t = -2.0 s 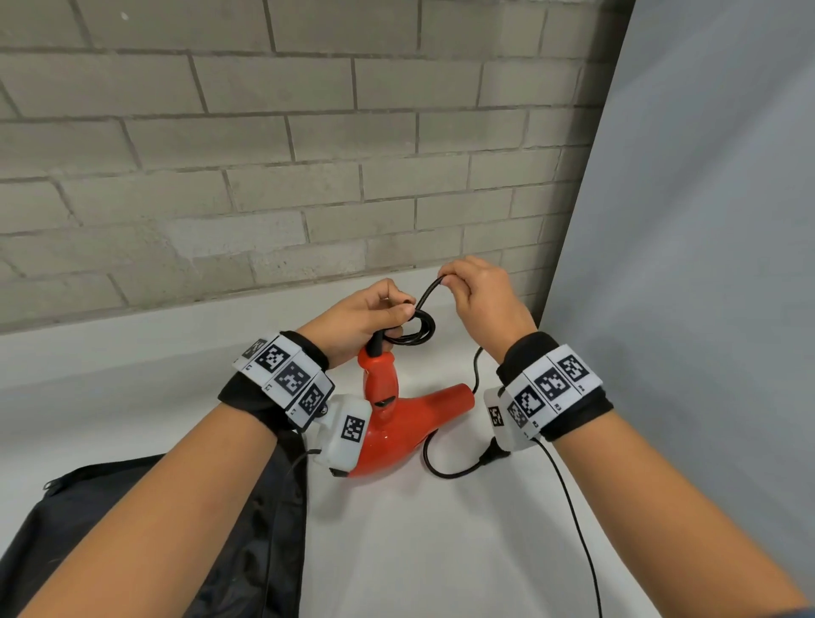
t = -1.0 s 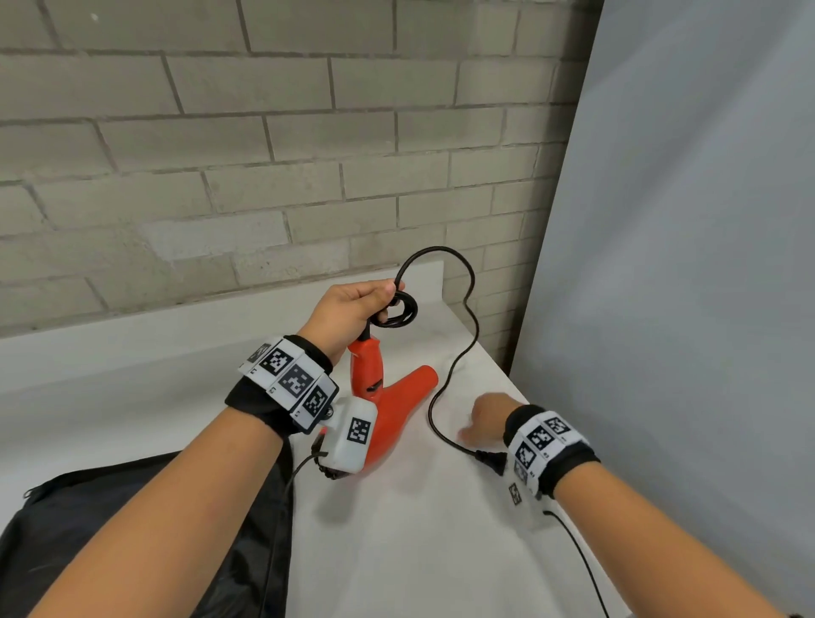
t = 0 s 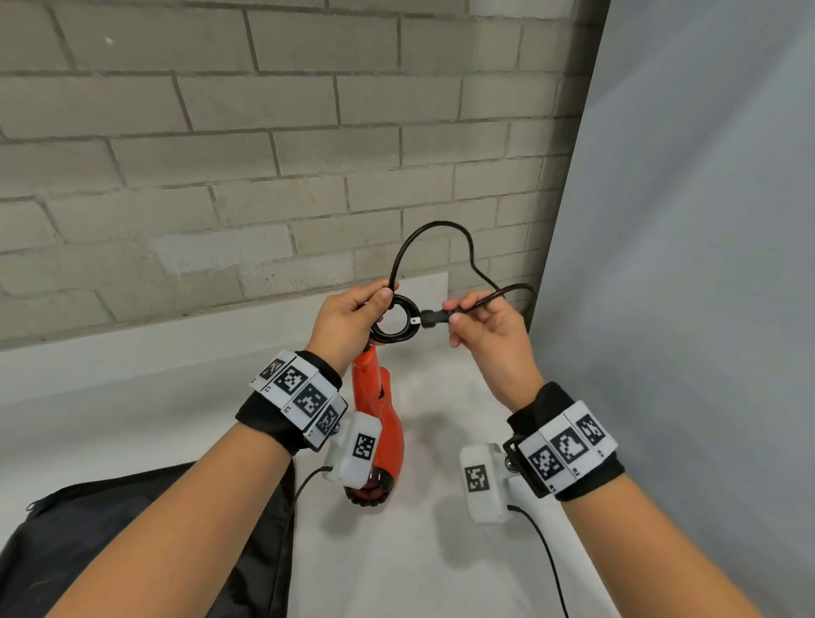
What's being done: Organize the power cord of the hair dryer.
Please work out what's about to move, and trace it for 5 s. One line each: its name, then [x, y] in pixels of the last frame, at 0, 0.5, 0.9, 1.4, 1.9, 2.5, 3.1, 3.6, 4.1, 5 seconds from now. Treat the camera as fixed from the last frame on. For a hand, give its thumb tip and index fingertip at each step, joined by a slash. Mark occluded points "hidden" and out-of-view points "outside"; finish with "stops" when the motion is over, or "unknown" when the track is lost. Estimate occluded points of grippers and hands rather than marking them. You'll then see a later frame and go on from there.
black power cord: [399, 319] [392, 314] [397, 317] [407, 318] [415, 322] [394, 323] [401, 330] [390, 329] [396, 336] [402, 342]
left hand: [386, 288]/[389, 277] [379, 286]/[379, 272] [390, 291]/[391, 268] [392, 289]/[399, 278] [400, 299]/[412, 280] [377, 289]/[394, 290] [388, 292]/[406, 270] [379, 296]/[398, 292] [388, 298]/[403, 304] [410, 315]/[427, 309]
right hand: [452, 323]/[462, 311] [423, 318]/[434, 311] [400, 314]/[414, 319] [417, 307]/[431, 320] [413, 313]/[426, 297] [427, 369]/[422, 356] [392, 366]/[379, 344] [447, 384]/[440, 353] [435, 365]/[425, 368] [431, 279]/[421, 284]

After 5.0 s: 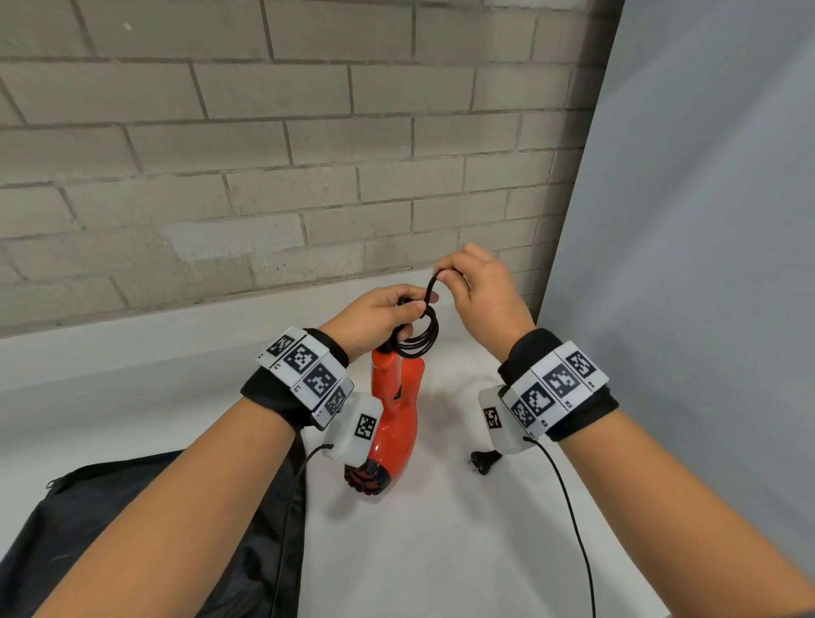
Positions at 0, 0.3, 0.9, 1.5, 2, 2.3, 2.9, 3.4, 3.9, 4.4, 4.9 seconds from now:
black power cord: [415, 329] [416, 328] [419, 311] [415, 317] [417, 317] [419, 318] [434, 326] [418, 323] [420, 326] [407, 327] [414, 332]
left hand: [424, 302]/[440, 296] [420, 297]/[425, 299] [413, 287]/[423, 272] [407, 288]/[416, 274] [410, 286]/[423, 273] [413, 290]/[423, 273] [432, 300]/[446, 283] [405, 286]/[419, 280] [412, 294]/[428, 275] [402, 291]/[423, 287] [411, 291]/[425, 304]
right hand: [444, 266]/[435, 271] [481, 284]/[474, 279] [486, 449]/[497, 439] [470, 289]/[478, 276] [426, 299]/[444, 314] [414, 314]/[437, 326] [440, 313]/[444, 287] [477, 396]/[472, 408] [407, 348]/[394, 329] [462, 377]/[431, 355] [447, 324]/[435, 339]

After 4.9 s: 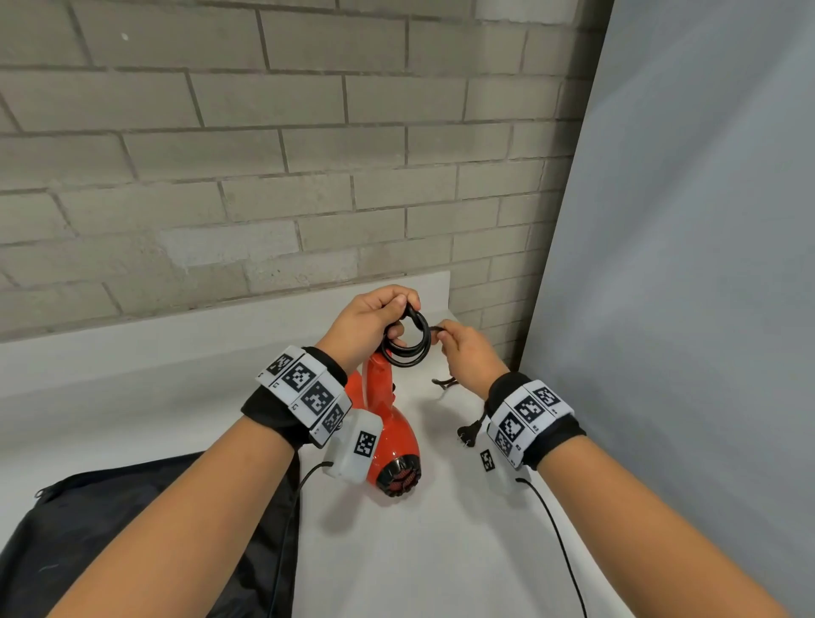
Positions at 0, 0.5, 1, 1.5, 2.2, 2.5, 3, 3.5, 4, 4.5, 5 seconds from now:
black power cord: [407, 338] [415, 342] [415, 338] [417, 334] [421, 328] [425, 330] [412, 323] [432, 333] [426, 335] [408, 327] [418, 338]
left hand: [405, 297]/[419, 309] [425, 317]/[437, 296] [419, 307]/[428, 304] [420, 301]/[431, 298] [420, 293]/[433, 290] [429, 301]/[442, 293] [415, 301]/[430, 293] [439, 316]/[454, 292] [428, 307]/[441, 295] [403, 292]/[418, 287] [419, 302]/[436, 297]
right hand: [441, 330]/[429, 344] [452, 270]/[438, 276] [472, 336]/[478, 340] [504, 441]/[490, 423] [447, 332]/[459, 346] [434, 330]/[445, 340] [406, 331]/[412, 335] [439, 324]/[437, 307] [475, 348]/[470, 347] [492, 370]/[486, 367] [422, 346]/[411, 336]

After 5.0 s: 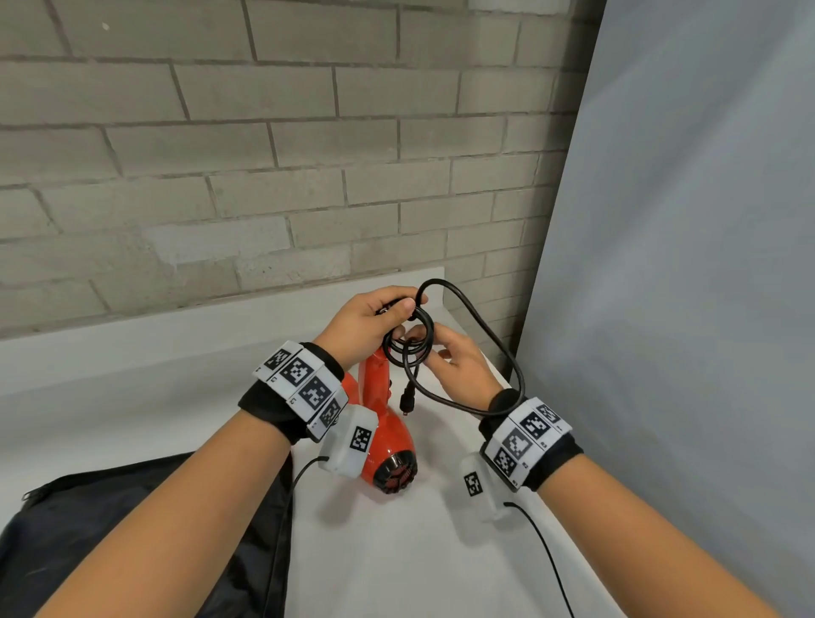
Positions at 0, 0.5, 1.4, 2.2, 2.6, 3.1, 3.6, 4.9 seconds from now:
black power cord: [410, 335] [405, 327] [402, 335] [404, 336] [410, 329] [413, 320] [422, 321] [413, 324]
left hand: [411, 299]/[428, 294] [395, 286]/[412, 293] [399, 289]/[412, 306] [412, 306]/[420, 303] [415, 297]/[423, 291] [405, 284]/[414, 283] [405, 281]/[421, 283] [403, 290]/[421, 279]
right hand: [415, 344]/[403, 334] [460, 384]/[455, 368] [422, 339]/[413, 355] [462, 331]/[476, 308] [467, 462]/[488, 462] [486, 313]/[499, 311] [454, 301]/[471, 307] [476, 420]/[475, 411]

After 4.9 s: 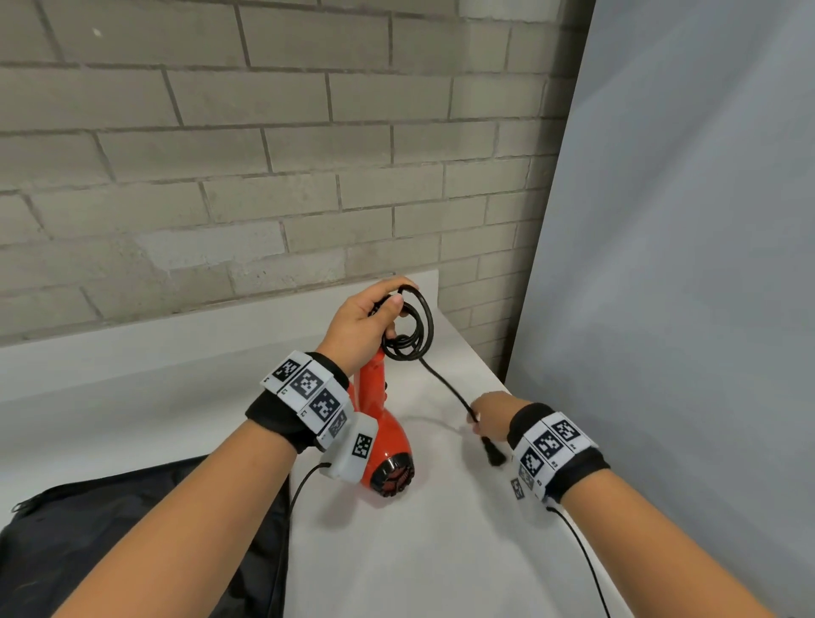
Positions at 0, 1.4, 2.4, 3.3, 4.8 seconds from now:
black power cord: [409, 327] [404, 337] [418, 352] [417, 323] [405, 330]
left hand: [398, 294]/[417, 282] [408, 294]/[414, 311] [435, 324]/[448, 319] [409, 287]/[421, 290] [402, 294]/[418, 292]
right hand: [473, 422]/[471, 414] [430, 335]/[419, 343] [452, 416]/[458, 388] [418, 316]/[439, 305] [430, 355]/[415, 347]

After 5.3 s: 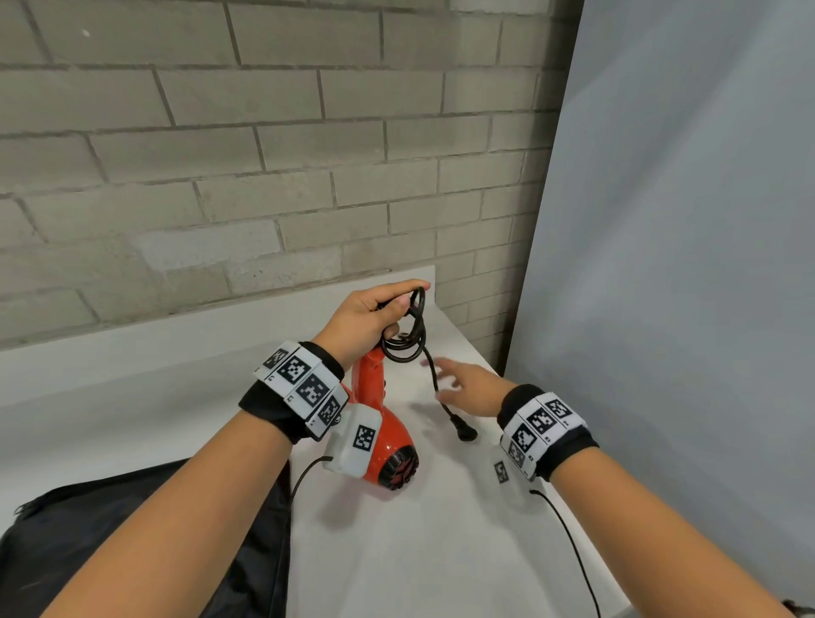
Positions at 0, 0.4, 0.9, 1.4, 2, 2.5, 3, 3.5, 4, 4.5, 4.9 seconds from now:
left hand: [407, 296]/[427, 280] [405, 295]/[425, 296] [417, 311]/[424, 302] [416, 320]/[432, 303] [394, 284]/[402, 278] [395, 280]/[407, 281] [414, 287]/[424, 285] [404, 288]/[415, 292] [419, 295]/[436, 295] [426, 302]/[431, 301] [424, 309]/[431, 300]
right hand: [438, 394]/[426, 371] [426, 357]/[413, 366] [442, 321]/[438, 335] [433, 279]/[424, 284] [477, 417]/[470, 421] [425, 302]/[437, 299] [417, 305]/[429, 322] [406, 334]/[401, 331] [422, 369]/[410, 344] [397, 350]/[383, 351] [451, 283]/[442, 289]

